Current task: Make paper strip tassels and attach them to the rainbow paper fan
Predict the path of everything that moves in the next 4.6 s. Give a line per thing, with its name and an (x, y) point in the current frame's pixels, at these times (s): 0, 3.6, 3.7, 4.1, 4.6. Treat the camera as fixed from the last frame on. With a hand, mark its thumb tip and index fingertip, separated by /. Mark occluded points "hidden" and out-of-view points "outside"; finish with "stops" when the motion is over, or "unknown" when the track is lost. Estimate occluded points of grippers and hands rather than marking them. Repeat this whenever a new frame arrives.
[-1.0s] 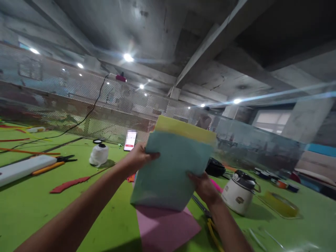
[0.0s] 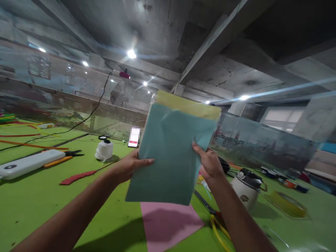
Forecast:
plastic-wrapped pack of colored paper: (171, 149) (187, 218) (193, 221) (181, 216) (165, 208)
rainbow paper fan with pink cord: hidden (142, 169) (142, 169) (133, 171) (118, 174)
left hand: (154, 161)/(158, 155) (137, 170)/(139, 166) (141, 173)/(138, 170) (135, 170)/(130, 167) (121, 168)/(116, 170)
right hand: (193, 143)/(193, 140) (203, 204)/(193, 199) (209, 206)/(198, 200) (197, 195)/(188, 189) (183, 194)/(177, 185)

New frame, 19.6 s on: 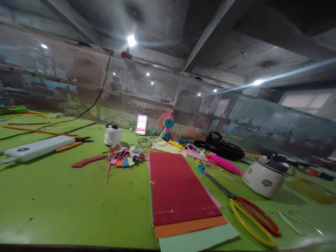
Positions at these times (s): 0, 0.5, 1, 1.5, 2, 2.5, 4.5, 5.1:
plastic-wrapped pack of colored paper: (180, 192) (180, 192) (180, 192) (175, 185) (173, 183) (168, 183) stops

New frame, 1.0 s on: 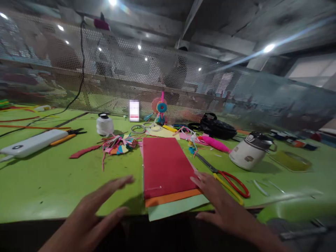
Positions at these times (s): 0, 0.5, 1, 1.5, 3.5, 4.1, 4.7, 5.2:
plastic-wrapped pack of colored paper: (168, 172) (164, 168) (160, 168) (152, 170) stops
rainbow paper fan with pink cord: (120, 147) (120, 147) (120, 147) (118, 148) (122, 148) (124, 148) (127, 143) (149, 161)
left hand: (126, 214)/(128, 176) (140, 196)/(150, 170) (143, 218)/(149, 181) (116, 135)/(111, 138) (111, 138)/(107, 142) (120, 141)/(121, 141) (127, 136)/(128, 128) (143, 150)/(151, 145)
right hand: (202, 217)/(195, 181) (179, 207)/(180, 181) (187, 200)/(184, 185) (173, 165)/(171, 161) (131, 140)/(133, 138) (139, 130)/(136, 132) (141, 121)/(140, 123) (171, 137)/(170, 137)

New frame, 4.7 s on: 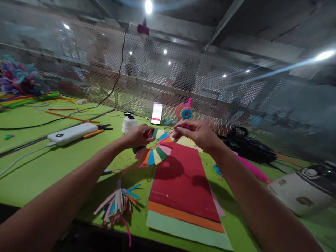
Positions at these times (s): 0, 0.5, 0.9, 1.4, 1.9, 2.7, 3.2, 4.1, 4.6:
rainbow paper fan with pink cord: (154, 148) (172, 171) (175, 163) (172, 159) (167, 160) (166, 165) (166, 165) (165, 168) (166, 169)
left hand: (152, 139)/(154, 130) (166, 157)/(174, 153) (174, 152)/(181, 146) (173, 151)/(179, 143) (168, 151)/(177, 146) (166, 157)/(171, 152) (165, 155)/(173, 152) (162, 155)/(170, 154) (166, 157)/(169, 156)
right hand: (177, 129)/(174, 130) (203, 150)/(200, 149) (202, 135)/(200, 133) (199, 132)/(199, 131) (199, 135)/(199, 132) (193, 153)/(189, 152) (196, 151)/(191, 149) (173, 158)/(176, 146) (173, 160)/(176, 146)

